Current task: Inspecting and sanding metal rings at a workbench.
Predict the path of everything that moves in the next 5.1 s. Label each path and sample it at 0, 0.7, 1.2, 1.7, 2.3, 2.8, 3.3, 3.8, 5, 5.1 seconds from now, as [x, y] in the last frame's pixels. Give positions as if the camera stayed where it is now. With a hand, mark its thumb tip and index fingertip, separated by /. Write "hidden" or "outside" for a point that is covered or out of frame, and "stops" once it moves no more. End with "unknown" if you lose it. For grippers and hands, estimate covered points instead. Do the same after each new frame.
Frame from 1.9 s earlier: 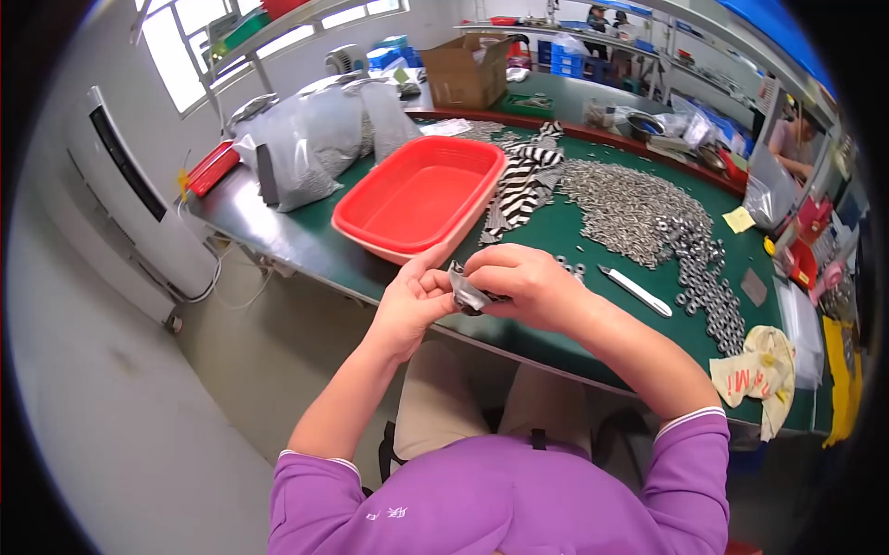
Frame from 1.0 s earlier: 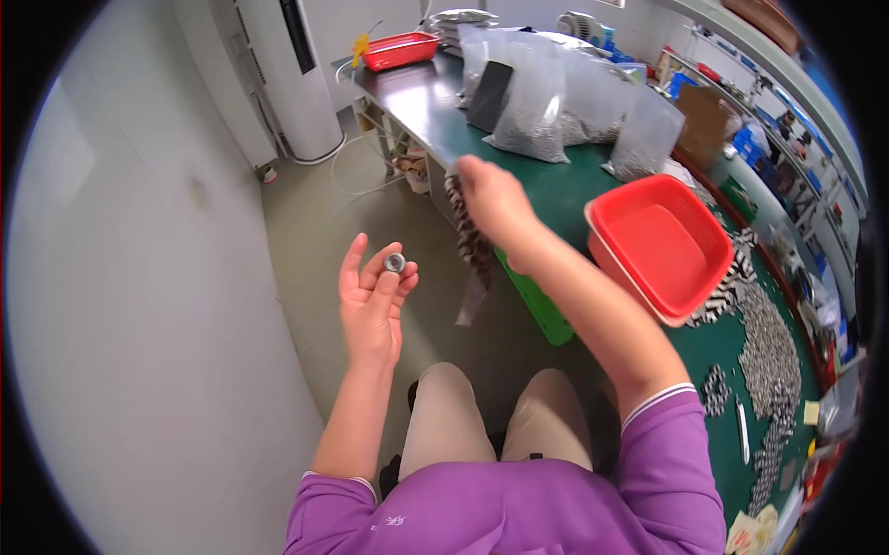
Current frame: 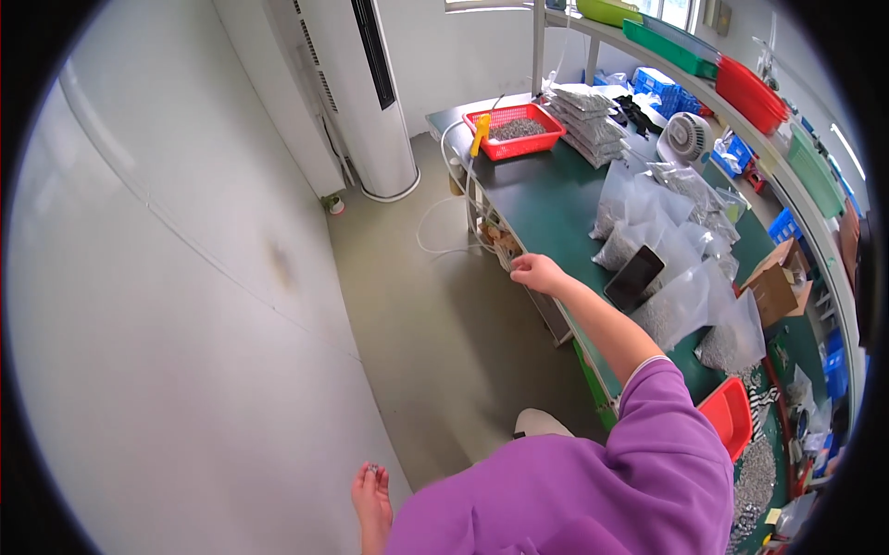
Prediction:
shiny metal ring: [372, 469] [369, 379] [381, 313] [430, 365] [525, 403] [535, 402] [542, 413] [607, 418] [646, 440] [651, 452]
yellow air blow gun: [481, 129] [482, 133] [457, 296] [520, 407] [615, 482] [610, 487] [605, 487] [719, 435] [695, 454] [695, 454]
left hand: [370, 471]/[367, 462] [367, 376]/[354, 375] [379, 320]/[375, 309] [426, 372]/[433, 355] [525, 401]/[526, 390] [533, 399]/[534, 400] [541, 420]/[542, 390] [605, 424]/[606, 377] [638, 438]/[648, 437] [644, 448]/[655, 449]
right hand: [512, 276]/[514, 265] [473, 142]/[489, 143] [461, 317]/[467, 316] [521, 422]/[524, 428] [609, 493]/[604, 492] [608, 500]/[605, 500] [599, 503]/[600, 499] [710, 424]/[701, 424] [725, 478]/[752, 440] [726, 488]/[753, 454]

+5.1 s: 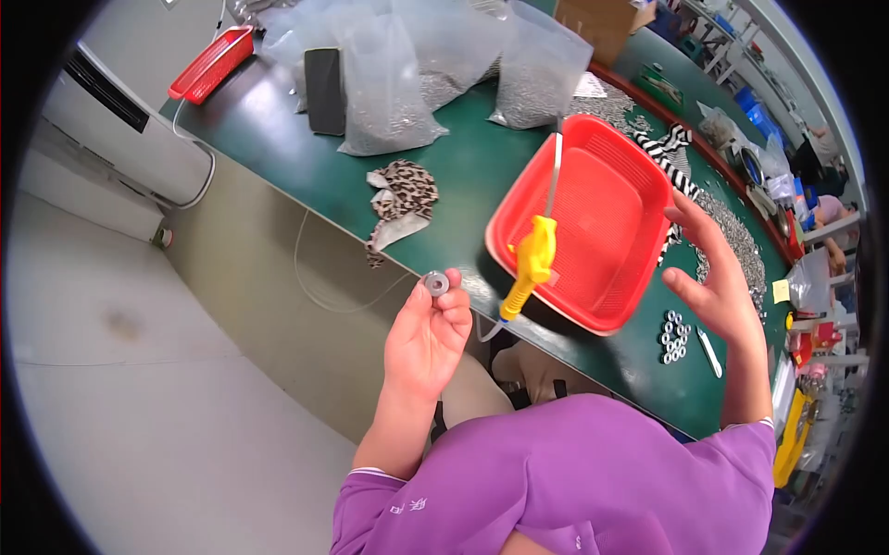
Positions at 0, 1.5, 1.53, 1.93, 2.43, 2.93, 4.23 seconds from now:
shiny metal ring: [436, 283] [669, 352] [673, 354] [705, 382] [709, 382] [710, 386] hidden
clear plastic bag: hidden [775, 399] [775, 399] [775, 397] [781, 400] [792, 441] [751, 440]
left hand: [415, 285]/[439, 275] [665, 354]/[674, 340] [670, 356]/[679, 341] [706, 382]/[711, 370] [709, 384]/[714, 372] [710, 385]/[715, 376] [736, 429]/[733, 434]
right hand: [665, 282]/[681, 198] [757, 441]/[759, 435] [756, 440]/[757, 433] [760, 430]/[764, 424] [765, 424]/[767, 426] [809, 453]/[815, 448] [746, 462]/[745, 458]

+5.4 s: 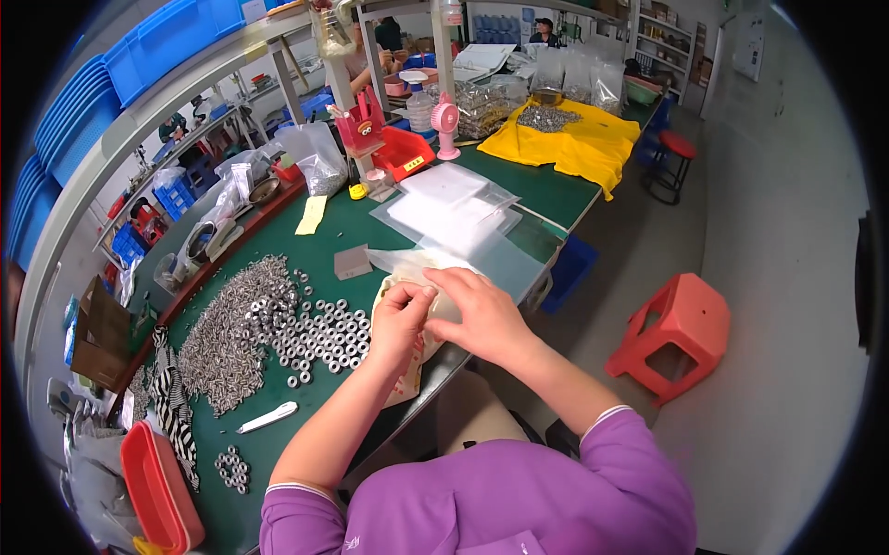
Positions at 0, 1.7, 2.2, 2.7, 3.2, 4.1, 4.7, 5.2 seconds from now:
clear plastic bag: [451, 266] [425, 283] [401, 314] [400, 322] [410, 306] [409, 353] stops
clear plastic bag: [444, 215] [444, 215] [444, 215] [444, 215] [449, 208] [431, 243] [383, 298] [384, 297]
left hand: [427, 285]/[426, 298] [396, 289]/[416, 277] [445, 297]/[436, 277] [444, 310]/[433, 288] [454, 298]/[439, 278] [432, 364]/[399, 324] [304, 301]/[331, 323] [337, 279]/[297, 275]
right hand: [434, 319]/[432, 280] [402, 357]/[373, 342] [443, 292]/[436, 279] [486, 240]/[479, 230] [485, 206]/[486, 202] [443, 145]/[439, 139] [431, 225]/[437, 186] [418, 248]/[415, 240]

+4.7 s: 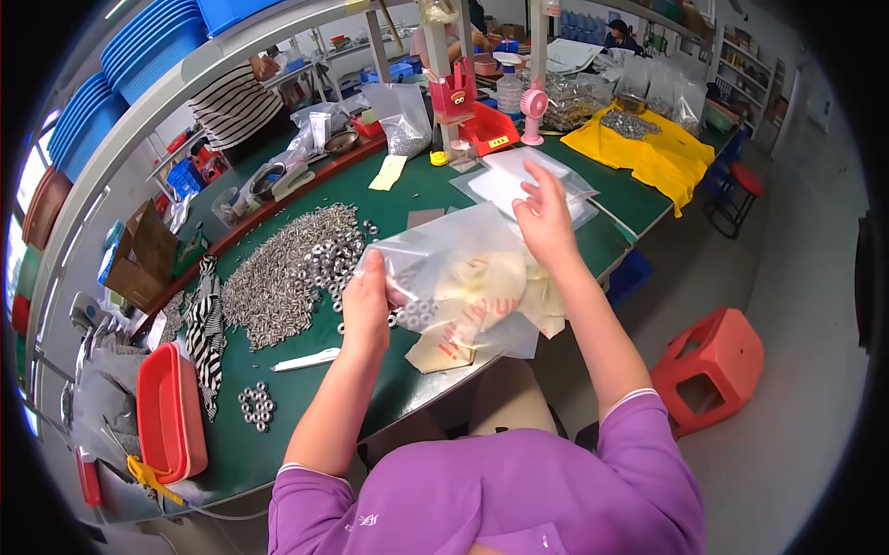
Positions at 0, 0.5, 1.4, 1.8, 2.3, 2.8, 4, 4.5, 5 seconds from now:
shiny metal ring: hidden hidden hidden hidden [425, 32] [352, 61] [402, 154] [395, 213] [335, 188]
clear plastic bag: [472, 316] [472, 316] [472, 284] [511, 140] [474, 24] [383, 25] [395, 70] [380, 118] [336, 105]
clear plastic bag: [451, 264] [463, 262] [352, 215] [371, 180] [430, 177] [443, 195] [373, 243] [368, 268] [303, 248]
left hand: [373, 251]/[395, 279] [417, 233]/[375, 223] [332, 127]/[334, 115] [328, 103]/[318, 109] [371, 109]/[379, 107] [349, 115]/[365, 106] [305, 166]/[321, 163] [331, 206]/[340, 193] [267, 152]/[260, 125]
right hand: [512, 202]/[523, 166] [501, 219]/[499, 211] [535, 322]/[508, 301] [542, 76]/[532, 80] outside outside outside [447, 46]/[435, 50] [421, 7]/[401, 10]

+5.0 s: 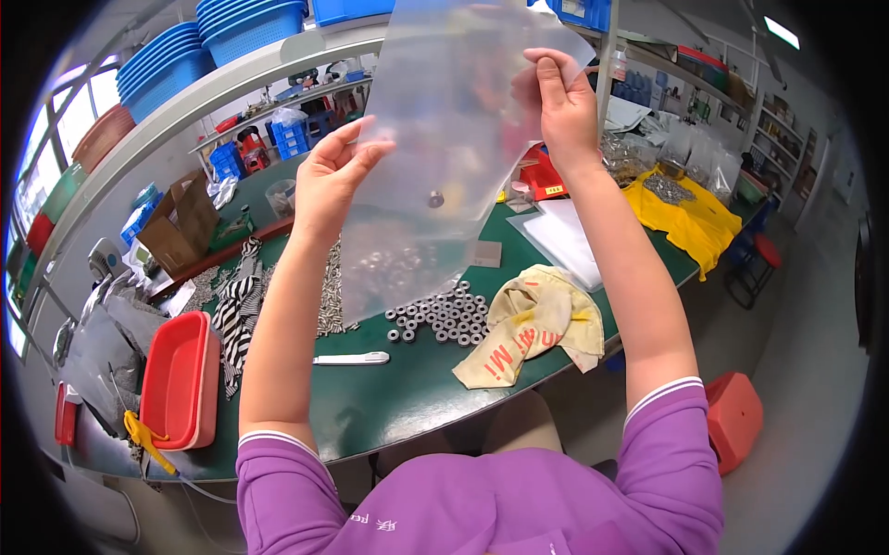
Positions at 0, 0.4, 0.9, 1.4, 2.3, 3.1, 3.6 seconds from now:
shiny metal ring: [435, 198] [385, 212] [324, 273] [310, 311] [348, 394] [338, 387] [329, 381]
clear plastic bag: [451, 125] [375, 122] [279, 182] [276, 220] [332, 317] [330, 274] [319, 300]
clear plastic bag: [410, 243] [372, 230] [309, 256] [296, 274] [334, 334] [332, 300] [319, 321]
left hand: [376, 148]/[370, 121] [284, 141]/[291, 114] [196, 224]/[188, 182] [227, 284]/[184, 234] [274, 300]/[235, 261] [285, 304]/[273, 307] [272, 311]/[265, 308]
right hand: [543, 61]/[522, 57] [451, 143]/[445, 117] [388, 168]/[382, 157] [358, 199]/[355, 196] [376, 300]/[369, 268] [367, 204]/[343, 149] [365, 215]/[342, 206]

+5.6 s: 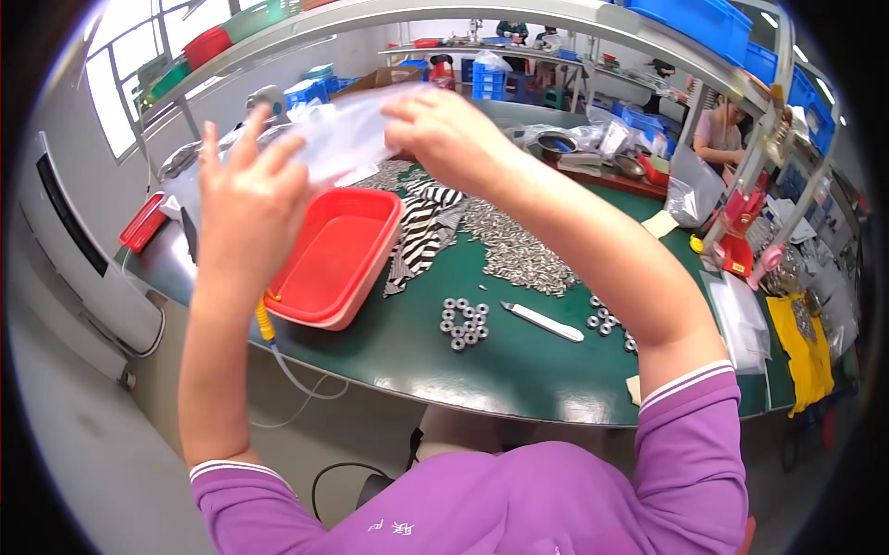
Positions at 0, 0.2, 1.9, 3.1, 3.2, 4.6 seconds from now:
clear plastic bag: [333, 139] [351, 218] [362, 256] stops
clear plastic bag: [329, 146] [348, 226] [355, 263] stops
gray sanding sponge: [677, 290] [677, 290] [677, 290] [561, 238] [551, 241] [529, 256]
left hand: [301, 181]/[291, 181] [325, 254]/[315, 251] [479, 314]/[474, 303] [503, 267]/[503, 256] [501, 266]/[501, 254] [485, 260]/[497, 254]
right hand: [410, 141]/[399, 141] [407, 205]/[395, 210] [540, 340]/[535, 317] [575, 255]/[583, 218] [554, 264]/[559, 222] [515, 293]/[510, 250]

